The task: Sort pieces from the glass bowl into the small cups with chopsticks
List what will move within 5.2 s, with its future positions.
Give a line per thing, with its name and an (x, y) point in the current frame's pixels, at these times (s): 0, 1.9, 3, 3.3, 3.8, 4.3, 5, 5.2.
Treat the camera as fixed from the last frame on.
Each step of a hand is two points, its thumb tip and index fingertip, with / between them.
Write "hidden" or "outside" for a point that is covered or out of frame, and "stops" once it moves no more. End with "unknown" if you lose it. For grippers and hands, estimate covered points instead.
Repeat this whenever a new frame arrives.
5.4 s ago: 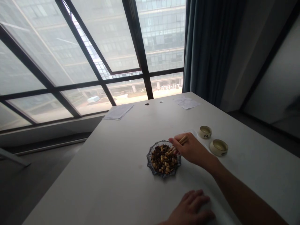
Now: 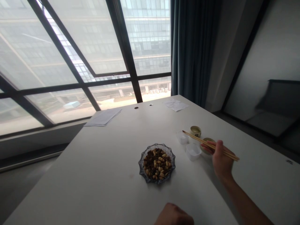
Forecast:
pair of wooden chopsticks: (211, 146) (178, 160) (251, 171) (250, 172) (212, 170) (172, 169) (171, 173) (171, 173)
right hand: (218, 139)/(207, 143) (178, 157)/(173, 157) (257, 164)/(247, 164) (257, 167)/(245, 164) (218, 165)/(206, 165) (174, 164)/(169, 169) (171, 168)/(166, 172) (171, 168)/(167, 172)

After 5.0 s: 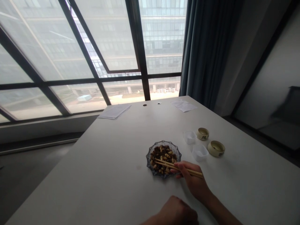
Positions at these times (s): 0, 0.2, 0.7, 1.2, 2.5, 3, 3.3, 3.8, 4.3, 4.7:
pair of wooden chopsticks: (179, 167) (178, 168) (180, 167) (177, 165) (176, 170) (175, 171) (177, 171) (177, 169) (175, 169) (173, 169)
right hand: (179, 163)/(173, 167) (179, 163)/(174, 167) (182, 163)/(176, 165) (179, 162)/(173, 164) (177, 168)/(170, 171) (176, 167)/(168, 171) (179, 166)/(170, 169) (178, 167)/(170, 168) (175, 167)/(168, 168) (172, 169)/(166, 169)

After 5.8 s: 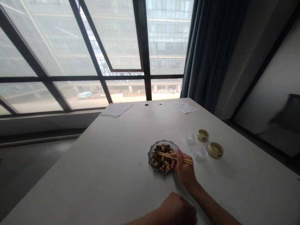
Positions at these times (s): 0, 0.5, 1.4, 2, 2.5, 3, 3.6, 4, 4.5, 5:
pair of wooden chopsticks: (175, 157) (183, 159) (252, 169) (215, 165) (189, 162) (191, 161) (189, 165) (187, 164) (189, 166) (189, 166)
left hand: (190, 224)/(183, 220) (191, 224)/(184, 220) (185, 217)/(183, 216) (187, 222)/(184, 220) (191, 223)/(183, 220) stops
right hand: (176, 149)/(170, 157) (190, 151)/(181, 157) (255, 162)/(245, 163) (222, 160)/(209, 160) (191, 157)/(185, 158) (195, 155)/(188, 158) (191, 159)/(185, 162) stops

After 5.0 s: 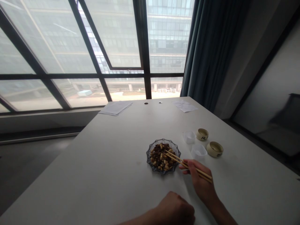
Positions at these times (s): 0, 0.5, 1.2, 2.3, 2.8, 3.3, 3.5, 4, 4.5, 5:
pair of wooden chopsticks: (188, 166) (187, 166) (187, 167) (188, 168) (185, 165) (184, 163) (185, 162) (209, 161) (206, 169) (181, 155)
right hand: (188, 161)/(182, 162) (188, 161)/(180, 163) (188, 163)/(180, 164) (188, 162)/(181, 164) (185, 163)/(178, 162) (184, 159)/(179, 159) (187, 157)/(182, 158) (214, 155)/(205, 155) (212, 163)/(201, 163) (173, 146)/(178, 158)

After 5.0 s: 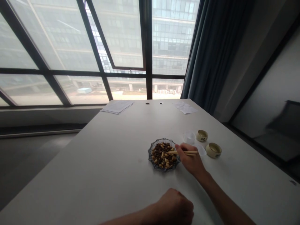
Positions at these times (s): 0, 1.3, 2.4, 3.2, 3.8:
pair of wooden chopsticks: (182, 153) (190, 156) (188, 159) (180, 163) (180, 162)
left hand: (188, 219)/(181, 216) (189, 224)/(180, 216) (174, 163)/(174, 164) (171, 152)/(172, 155) (170, 151)/(172, 154)
right hand: (175, 144)/(179, 156) (187, 149)/(182, 151) (187, 153)/(184, 154) (181, 159)/(178, 158) (180, 157)/(176, 157)

